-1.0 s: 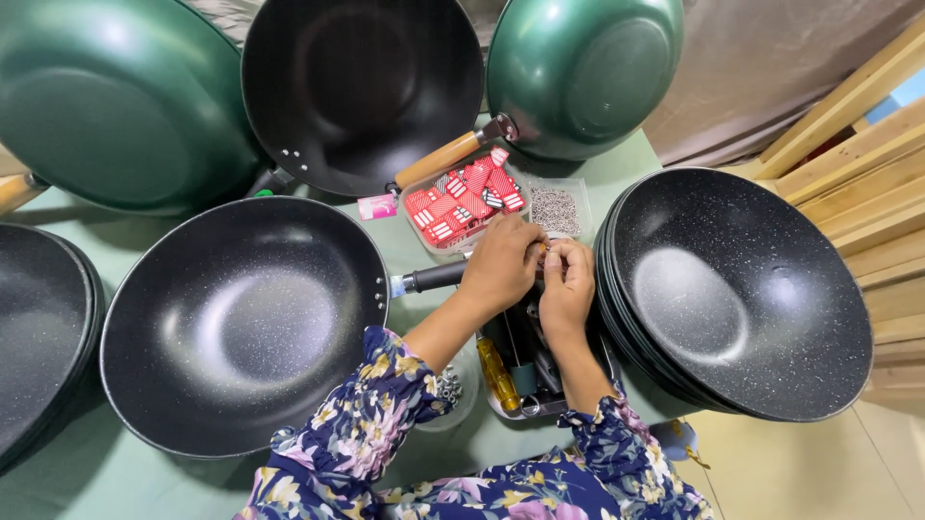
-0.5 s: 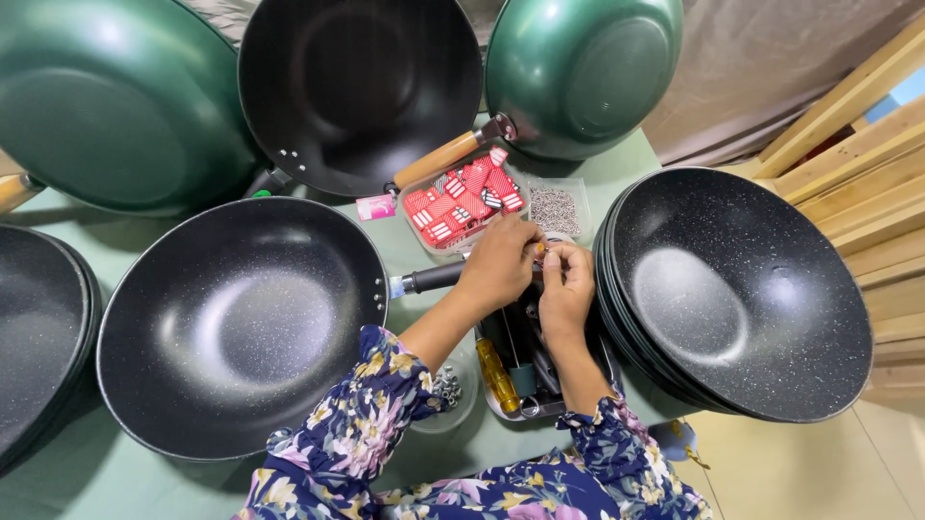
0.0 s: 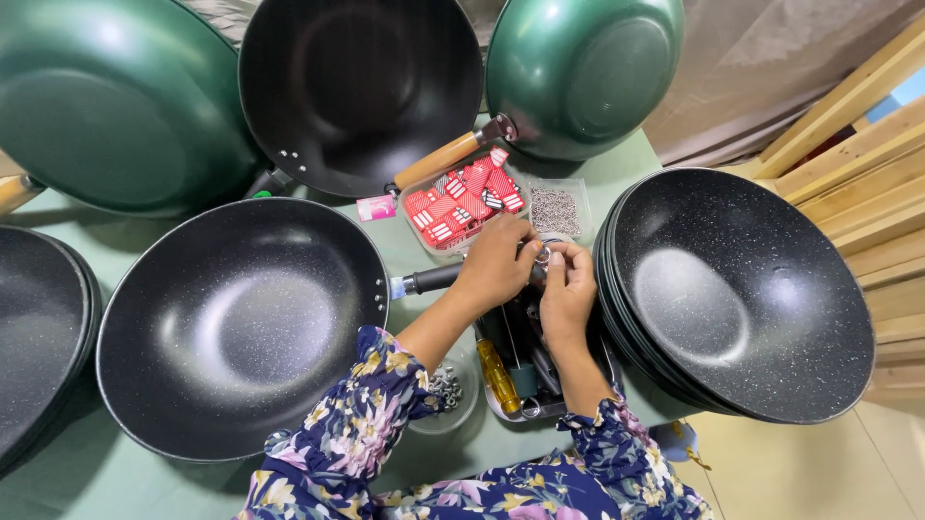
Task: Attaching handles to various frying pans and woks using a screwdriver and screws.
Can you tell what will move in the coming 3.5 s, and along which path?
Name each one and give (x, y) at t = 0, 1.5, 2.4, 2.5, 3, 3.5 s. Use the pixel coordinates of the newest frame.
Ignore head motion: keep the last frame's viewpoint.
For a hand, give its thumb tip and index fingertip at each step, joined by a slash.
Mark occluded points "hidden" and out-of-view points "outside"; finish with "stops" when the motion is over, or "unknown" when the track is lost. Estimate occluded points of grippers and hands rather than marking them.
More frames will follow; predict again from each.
small clear plastic packet: hidden (514, 297) (446, 318) (441, 317) hidden hidden
left hand: (539, 245)/(534, 247) (511, 254)/(511, 250) (429, 327)/(436, 320) (419, 325)/(428, 317) (391, 327)/(398, 317) (350, 323)/(360, 315)
right hand: (556, 256)/(552, 246) (517, 302)/(522, 300) (465, 309)/(465, 301) (448, 303)/(449, 297) (428, 339)/(433, 336) (421, 372)/(427, 366)

